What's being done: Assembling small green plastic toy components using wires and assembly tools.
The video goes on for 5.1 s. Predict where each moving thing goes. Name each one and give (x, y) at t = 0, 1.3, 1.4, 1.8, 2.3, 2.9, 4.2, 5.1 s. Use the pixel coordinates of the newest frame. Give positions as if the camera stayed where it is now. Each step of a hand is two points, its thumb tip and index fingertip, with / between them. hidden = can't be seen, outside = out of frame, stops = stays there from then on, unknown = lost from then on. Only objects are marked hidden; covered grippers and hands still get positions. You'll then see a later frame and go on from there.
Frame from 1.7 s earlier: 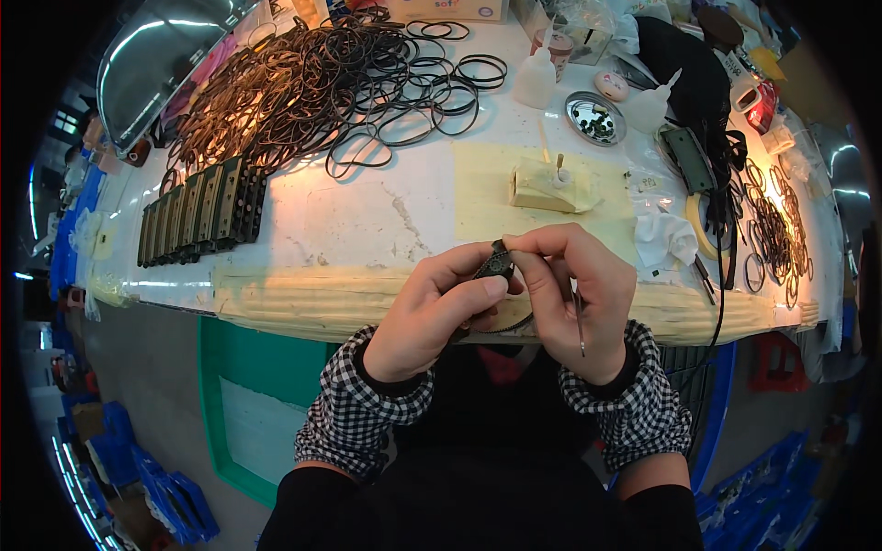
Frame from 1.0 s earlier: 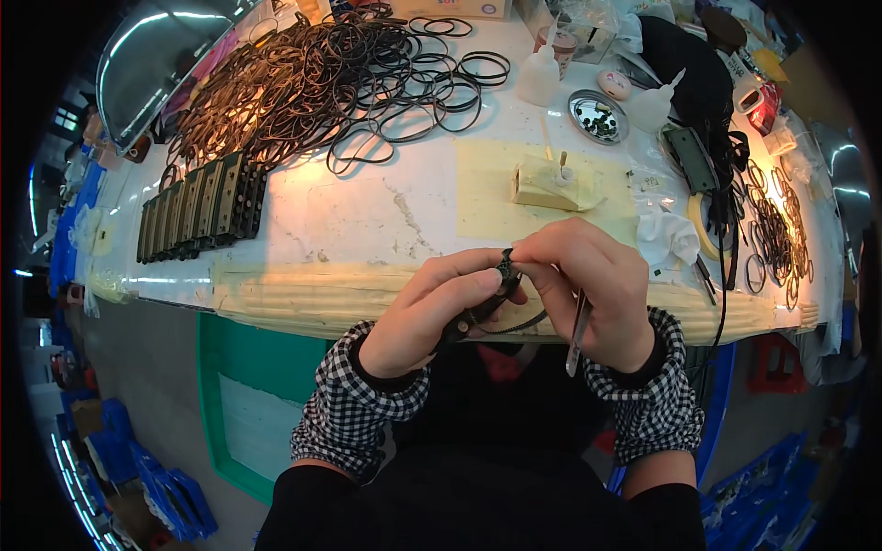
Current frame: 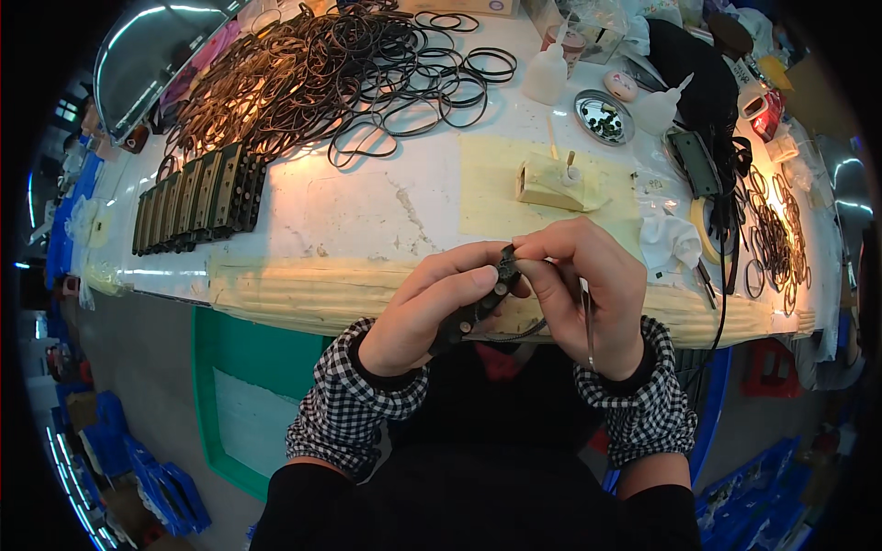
green toy tank chassis: (482, 299) (488, 297) (488, 297) (488, 296) (494, 289) (497, 288) (504, 278) (508, 279)
black rubber track loop: (528, 329) (523, 323) (523, 322) (522, 320) (526, 322) (527, 323) (510, 262) (510, 334)
metal tweezers: (587, 317) (585, 319) (583, 318) (576, 315) (575, 317) (577, 316) (560, 322) (576, 322)
left hand: (488, 264)/(524, 260) (490, 272)/(523, 271) (489, 278)/(523, 274) (489, 278)/(523, 269) (496, 271)/(524, 250) (499, 274)/(529, 255) stops

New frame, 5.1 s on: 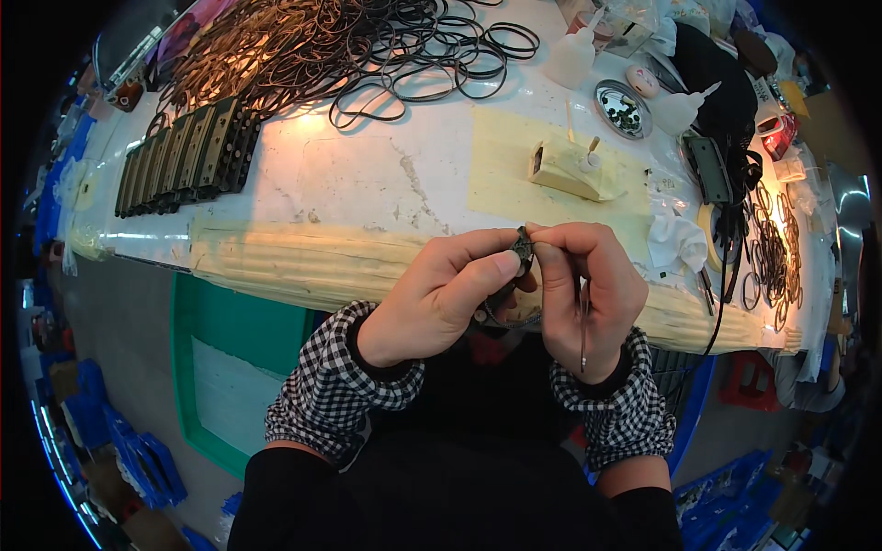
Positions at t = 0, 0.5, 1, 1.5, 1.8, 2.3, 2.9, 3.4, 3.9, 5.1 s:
green toy tank chassis: (515, 262) (513, 260) (512, 268) (513, 270) (517, 270) (519, 274) (518, 275) (513, 263) (509, 258) (501, 280)
black rubber track loop: (513, 321) (516, 320) (539, 314) (541, 315) (548, 314) (552, 317) (550, 320) (540, 325) (536, 320) (536, 311)
metal tweezers: (584, 314) (587, 316) (602, 310) (586, 331) (602, 324) (606, 321) (603, 332) (597, 336) (603, 309) (603, 305)
left hand: (511, 261)/(542, 252) (513, 265)/(538, 251) (526, 285)/(542, 249) (528, 287)/(547, 263) (530, 285)/(549, 262) (539, 290)/(555, 267) (536, 289)/(554, 269) (524, 279)/(544, 260) (520, 276)/(540, 239) (525, 260)/(528, 221)
right hand: (539, 244)/(546, 237) (542, 242)/(548, 234) (547, 258)/(553, 239) (546, 265)/(548, 253) (554, 263)/(560, 246) (556, 267)/(560, 251) (557, 272)/(560, 255) (547, 271)/(553, 253) (542, 262)/(541, 240) (546, 256)/(535, 234)

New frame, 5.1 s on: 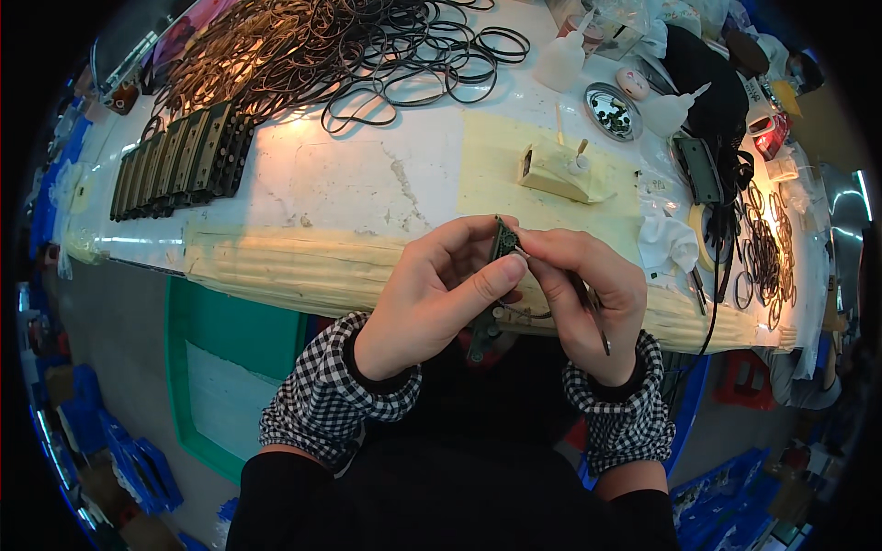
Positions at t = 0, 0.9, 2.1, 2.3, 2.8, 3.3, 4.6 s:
green toy tank chassis: (492, 282) (495, 277) (489, 270) (484, 263) (485, 244) stops
black rubber track loop: (526, 313) (523, 308) (527, 280) (524, 253) (509, 246) (497, 241) (495, 241)
metal tweezers: (594, 306) (577, 325) (566, 328) (565, 354) (575, 342) (560, 335) (533, 360)
left hand: (515, 263)/(519, 224) (508, 265)/(494, 190) (495, 232)/(488, 212) (489, 219)/(479, 201) (495, 200)/(486, 177) (492, 196)/(484, 176) (496, 189)/(487, 174)
right hand: (536, 259)/(525, 236) (536, 267)/(527, 237) (529, 288)/(528, 268) (521, 308)/(523, 292) (512, 305)/(512, 289) (502, 308)/(508, 291) (512, 319)/(504, 299)

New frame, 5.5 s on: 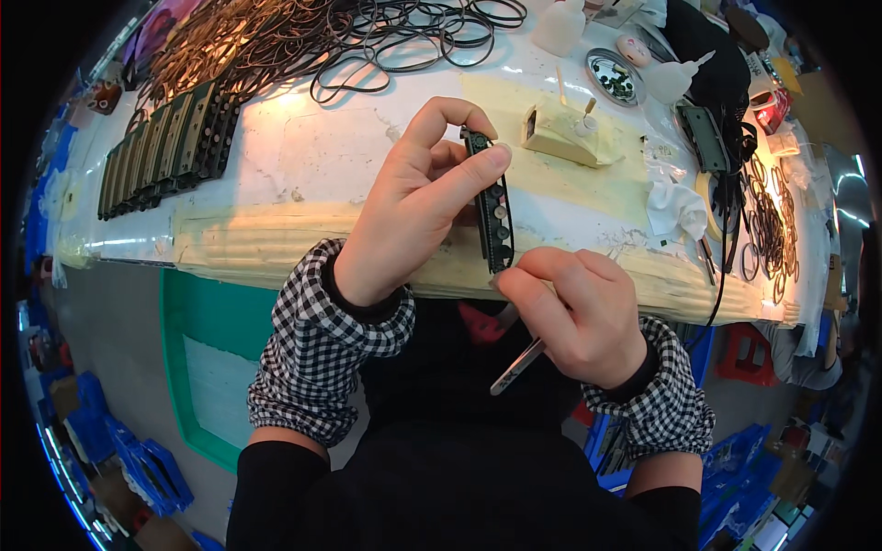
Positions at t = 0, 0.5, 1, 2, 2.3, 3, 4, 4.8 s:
green toy tank chassis: (493, 205) (488, 198) (493, 204) (492, 216) (491, 214) (489, 209) (490, 211) (512, 236)
black rubber track loop: (502, 207) (499, 199) (503, 205) (503, 217) (501, 215) (497, 210) (498, 212) (522, 237)
metal tweezers: (542, 342) (527, 331) (538, 348) (581, 254) (572, 271) (575, 293) (576, 291) (641, 224)
left hand: (497, 154)/(491, 135) (497, 155)/(487, 132) (501, 155)/(490, 133) (494, 166)/(486, 143) (493, 160)/(487, 138) (488, 158)/(480, 134) (487, 162)/(478, 137) (529, 221)/(514, 143)
right hand: (529, 297)/(517, 273) (519, 278)/(514, 266) (520, 297)/(515, 286) (514, 253)/(526, 267) (515, 267)/(517, 281) (502, 289)/(510, 294) (505, 284)/(510, 267) (567, 195)/(554, 184)

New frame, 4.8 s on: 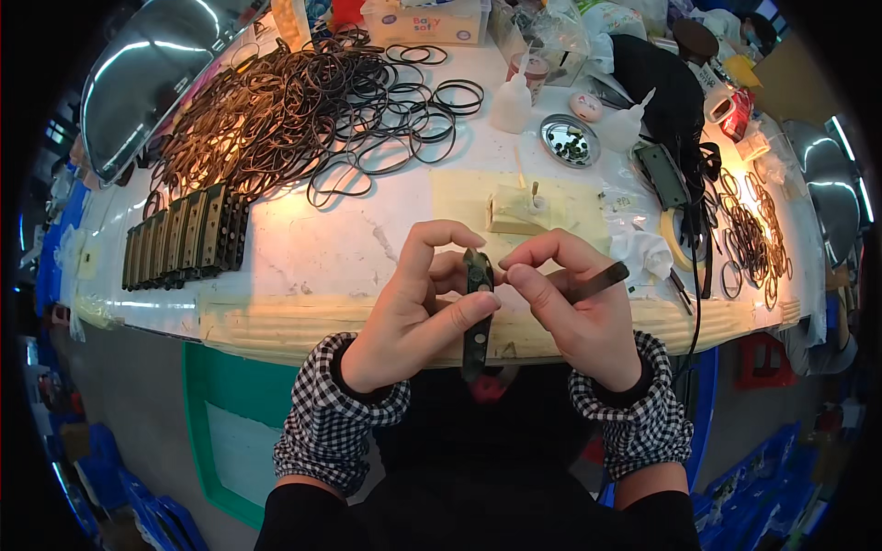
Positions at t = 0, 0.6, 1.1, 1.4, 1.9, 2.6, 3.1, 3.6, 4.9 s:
green toy tank chassis: (477, 315) (470, 308) (463, 318) (468, 315) (475, 308) (478, 311) (477, 311) (479, 295) (482, 247)
black rubber track loop: (485, 315) (474, 304) (467, 315) (472, 314) (480, 315) (481, 319) (480, 318) (483, 305) (485, 256)
metal tweezers: (586, 288) (570, 304) (560, 317) (559, 323) (579, 341) (577, 352) (582, 329) (601, 274) (572, 200)
left hand: (488, 302)/(473, 236) (484, 322)/(488, 270) (476, 326)/(475, 304) (481, 326)/(474, 307) (491, 321)/(476, 305) (496, 319)/(479, 305) (501, 321)/(475, 305) (484, 315)/(477, 294) (485, 263)/(478, 244)
right hand: (517, 277)/(507, 267) (511, 305)/(509, 291) (506, 306)/(502, 299) (511, 307)/(505, 298) (549, 345)/(549, 310) (528, 351)/(526, 319) (535, 348)/(531, 321) (557, 300)/(564, 274) (542, 195)/(552, 184)

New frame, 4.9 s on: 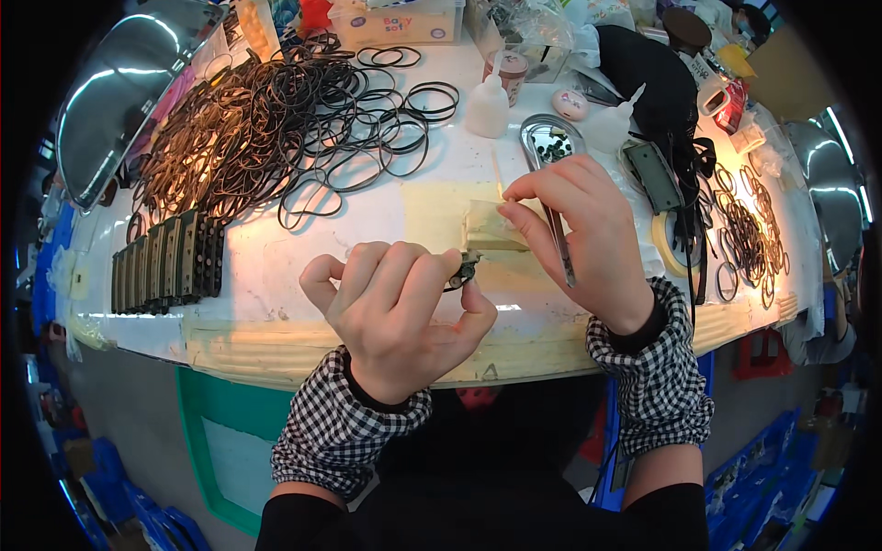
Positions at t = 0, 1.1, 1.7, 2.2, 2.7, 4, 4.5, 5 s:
green toy tank chassis: (453, 270) (453, 280) (460, 279) (460, 280) (453, 282) (436, 281) (437, 281) (420, 277)
black rubber track loop: (456, 280) (456, 290) (461, 290) (461, 290) (453, 292) (394, 271) (392, 273) hidden
metal tweezers: (550, 214) (556, 230) (576, 224) (562, 232) (587, 227) (536, 236) (534, 238) (613, 224)
thin glue applicator needle: (504, 198) (491, 256) (520, 211) (499, 255) (515, 224) (456, 250) (455, 250) (523, 203)
left hand: (458, 287)/(449, 269) (454, 294)/(448, 273) (455, 296)/(449, 272) (460, 295)/(452, 278) (456, 300)/(444, 277) (397, 283)/(398, 267) (396, 281)/(397, 265) (380, 269)/(391, 260)
right hand: (517, 209)/(527, 198) (517, 225)/(510, 229) (534, 203)/(544, 198) (517, 228)/(513, 232) (535, 209)/(536, 211) (469, 243)/(477, 233) (463, 245)/(472, 238) (559, 197)/(562, 193)

